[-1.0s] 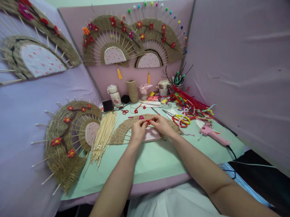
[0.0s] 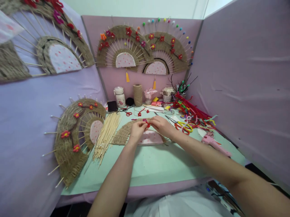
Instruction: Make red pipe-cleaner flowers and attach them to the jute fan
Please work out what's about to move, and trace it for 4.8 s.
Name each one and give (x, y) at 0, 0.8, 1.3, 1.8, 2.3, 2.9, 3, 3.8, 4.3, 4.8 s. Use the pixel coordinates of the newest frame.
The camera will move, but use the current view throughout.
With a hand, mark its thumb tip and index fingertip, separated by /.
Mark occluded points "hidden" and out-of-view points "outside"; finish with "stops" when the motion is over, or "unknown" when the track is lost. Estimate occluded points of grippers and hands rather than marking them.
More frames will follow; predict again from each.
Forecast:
left hand: (147, 124)/(148, 125) (146, 124)/(149, 123) (146, 125)/(148, 125) (147, 123)/(147, 122) (148, 122)/(148, 123) (150, 126)/(151, 127) (149, 125)/(150, 126) (150, 126)/(150, 124) (150, 125)/(150, 123) (147, 123)/(150, 118)
right hand: (150, 124)/(148, 125) (150, 123)/(148, 124) (149, 125)/(148, 127) (150, 125)/(149, 126) (150, 126)/(151, 129) (152, 125)/(151, 128) (152, 124)/(152, 127) (153, 124)/(152, 127) stops

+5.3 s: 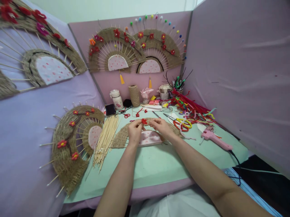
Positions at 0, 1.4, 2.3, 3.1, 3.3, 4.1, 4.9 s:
red pipe-cleaner flower: (145, 122) (150, 123) (149, 122) (148, 124) (147, 122) (138, 119) (146, 121)
left hand: (143, 123)/(145, 121) (148, 124)/(152, 124) (148, 123)/(147, 122) (149, 125)/(148, 123) (148, 126)/(148, 123) (138, 121)/(139, 119) (145, 124)/(145, 122)

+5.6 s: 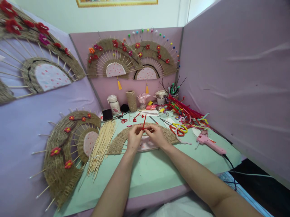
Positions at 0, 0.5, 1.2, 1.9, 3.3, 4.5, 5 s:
left hand: (144, 130)/(144, 128) (143, 130)/(144, 128) (143, 131)/(145, 130) (144, 131)/(144, 130) (144, 129)/(145, 128) (150, 140)/(147, 139) (151, 139)/(148, 138)
right hand: (146, 130)/(144, 130) (146, 128)/(144, 129) (147, 128)/(142, 128) (146, 128)/(144, 129) (146, 129)/(143, 129) (143, 110)/(144, 110) (141, 116)/(142, 113)

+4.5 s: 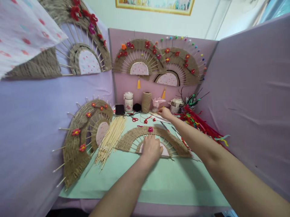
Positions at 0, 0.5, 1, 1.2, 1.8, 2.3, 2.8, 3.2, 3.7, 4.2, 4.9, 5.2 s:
thin pale flower stamens: hidden hidden hidden hidden hidden hidden hidden hidden hidden hidden (154, 129) (160, 132)
left hand: (161, 146)/(158, 143) (164, 144)/(159, 142) (163, 144)/(160, 143) (163, 144)/(160, 143) (163, 143)/(161, 143) (161, 139)/(161, 139) (146, 124)/(145, 122) (147, 124)/(147, 124) (146, 123)/(146, 125) (146, 124)/(146, 126) (159, 130)/(158, 132) (165, 136)/(163, 138)
right hand: (158, 113)/(158, 114) (152, 118)/(154, 116) (154, 113)/(154, 112) (154, 112)/(154, 111) (155, 111)/(156, 111) (154, 111)/(156, 113) (147, 119)/(148, 122) (148, 124)/(149, 127) (151, 118)/(151, 120) (155, 113)/(156, 114) (157, 127)/(154, 126) (162, 130)/(156, 131)

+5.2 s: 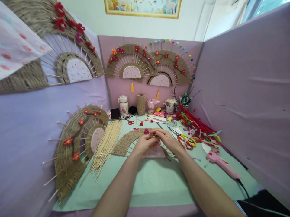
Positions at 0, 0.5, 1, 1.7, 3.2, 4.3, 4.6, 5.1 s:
left hand: (159, 137)/(158, 140) (159, 138)/(158, 138) (157, 136)/(155, 137) (156, 135)/(155, 133) (156, 133)/(155, 135) (156, 135)/(156, 135) (155, 133)/(154, 133) (153, 131)/(151, 131)
right hand: (156, 131)/(151, 133) (157, 132)/(152, 135) (156, 132)/(152, 132) (156, 132)/(155, 133) (157, 132)/(153, 129) (158, 131)/(157, 133) (157, 131)/(155, 134) (155, 133)/(152, 131)

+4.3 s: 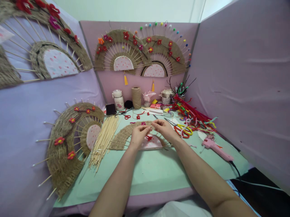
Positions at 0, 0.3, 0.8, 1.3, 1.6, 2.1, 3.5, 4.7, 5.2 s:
left hand: (151, 127)/(151, 127) (150, 125)/(149, 125) (147, 124)/(147, 124) (149, 125)/(149, 125) (149, 125)/(150, 125) (149, 127)/(151, 124) (149, 127)/(148, 126) (149, 127)/(151, 127) (146, 124)/(146, 124)
right hand: (153, 123)/(152, 126) (152, 123)/(151, 126) (150, 125)/(147, 124) (150, 126)/(149, 124) (152, 124)/(151, 125) (152, 125)/(151, 124) (149, 127)/(148, 125) (151, 129)/(147, 128) (149, 127)/(148, 126)

